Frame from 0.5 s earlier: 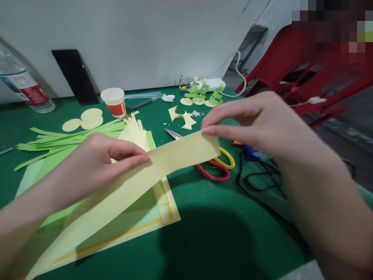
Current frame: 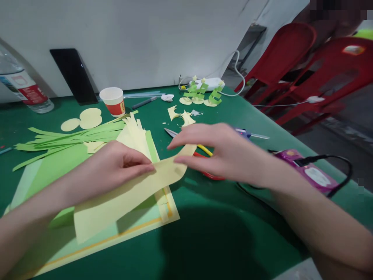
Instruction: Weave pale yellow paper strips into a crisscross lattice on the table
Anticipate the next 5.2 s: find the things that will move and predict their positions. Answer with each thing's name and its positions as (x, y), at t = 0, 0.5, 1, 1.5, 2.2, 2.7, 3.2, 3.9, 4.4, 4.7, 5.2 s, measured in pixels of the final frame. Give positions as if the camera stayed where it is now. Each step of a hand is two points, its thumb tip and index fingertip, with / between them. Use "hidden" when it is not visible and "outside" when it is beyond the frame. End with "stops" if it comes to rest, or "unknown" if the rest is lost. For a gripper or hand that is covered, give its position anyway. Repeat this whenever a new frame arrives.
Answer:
wide pale yellow paper strip: (131, 194) (174, 152) (166, 171) (181, 151) (160, 163) (161, 135) (147, 151) (161, 159) (139, 112) (140, 120) (143, 133)
left hand: (156, 168)/(152, 181) (132, 140)/(133, 147) (158, 166)/(161, 168) (131, 140)/(131, 143) (149, 162)/(146, 169) (126, 128)/(123, 131) (135, 149)/(135, 148) (144, 154)/(146, 154) unknown
right hand: (175, 159)/(170, 154) (204, 137)/(208, 146) (168, 162)/(168, 167) (187, 144)/(187, 155) (163, 156)/(159, 159) (195, 125)/(191, 127) (172, 143)/(164, 137) (170, 155)/(171, 159) (194, 123)/(196, 127) (212, 107)/(212, 111) (169, 150)/(161, 148)

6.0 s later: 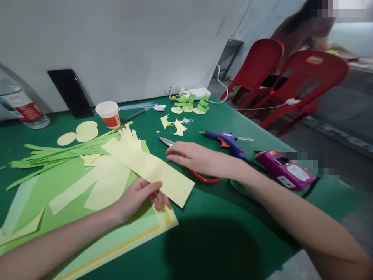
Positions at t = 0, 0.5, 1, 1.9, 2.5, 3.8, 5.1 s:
wide pale yellow paper strip: (150, 170) (151, 168) (137, 146) (134, 143) (135, 145) (136, 152) (144, 162)
scissors with red and yellow handles: (195, 167) (193, 154) (211, 151) (204, 183) (205, 182) (203, 186) hidden
left hand: (165, 182)/(162, 210) (154, 172)/(149, 191) (127, 145)/(132, 157) (128, 144)/(134, 152) (129, 146)/(140, 151) (139, 153)/(146, 165) (157, 183)/(156, 198)
right hand: (169, 159)/(169, 162) (209, 169)/(193, 147) (212, 158)/(200, 153) (212, 195)/(190, 195) (215, 196)/(193, 195) (210, 194)/(197, 201) unknown

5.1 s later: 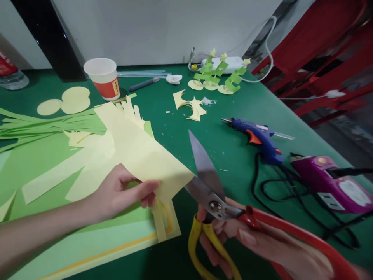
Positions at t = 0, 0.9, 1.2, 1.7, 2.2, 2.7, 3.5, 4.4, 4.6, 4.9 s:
wide pale yellow paper strip: (143, 154) (148, 154) (151, 159) (156, 161) (157, 163) (157, 164) (161, 169) (164, 170) (164, 164) (137, 124)
scissors with red and yellow handles: hidden (219, 220) (217, 217) (221, 213) (220, 215) (219, 218) (225, 222) (224, 220) (225, 217) (258, 199)
left hand: (159, 186)/(156, 209) (159, 184)/(153, 207) (171, 199)/(161, 223) (155, 178)/(150, 205) (158, 179)/(151, 204) (157, 178)/(151, 202) (161, 186)/(152, 212) (158, 183)/(152, 211) (159, 184)/(158, 209) (127, 137)/(131, 163)

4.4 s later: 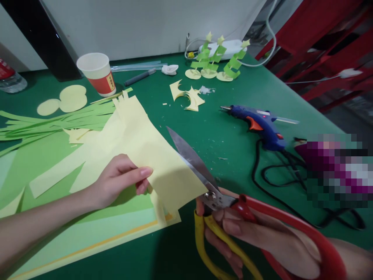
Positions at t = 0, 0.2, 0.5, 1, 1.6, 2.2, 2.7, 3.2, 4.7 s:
wide pale yellow paper strip: (159, 159) (158, 154) (126, 115) (114, 106) hidden (148, 171) (146, 173) (139, 172) (126, 187)
scissors with red and yellow handles: (218, 204) (219, 201) (250, 181) (207, 144) (213, 154) stops
left hand: (153, 172)/(147, 198) (154, 173)/(154, 197) (117, 128)/(123, 153) (103, 118)/(112, 150) unknown
right hand: (220, 221)/(202, 222) (219, 215)/(202, 216) (244, 191)/(225, 192) (203, 147)/(203, 136) unknown

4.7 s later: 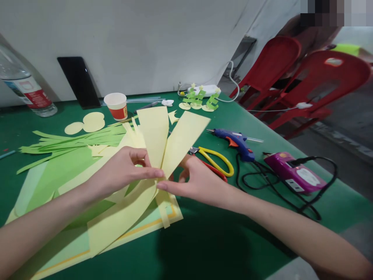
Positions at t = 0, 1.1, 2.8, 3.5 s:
wide pale yellow paper strip: (149, 179) (169, 188) (166, 178) (161, 169)
wide pale yellow paper strip: (178, 144) (187, 175) (186, 170) (182, 167)
left hand: (161, 174)/(156, 175) (158, 161)/(159, 168) (157, 157)/(144, 175) (157, 159)/(146, 174)
right hand: (158, 187)/(154, 170) (178, 145)/(192, 157) (180, 141)/(184, 152) (184, 140)/(187, 151)

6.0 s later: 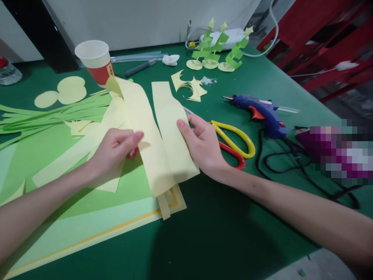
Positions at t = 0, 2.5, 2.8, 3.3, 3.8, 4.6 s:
wide pale yellow paper strip: hidden (151, 131) (153, 123) (180, 156) (151, 148) (150, 153)
wide pale yellow paper strip: (174, 132) (151, 168) stops
right hand: (177, 120)/(183, 134) (245, 53)/(267, 85) (169, 129)/(168, 142) (153, 196)/(135, 156) unknown

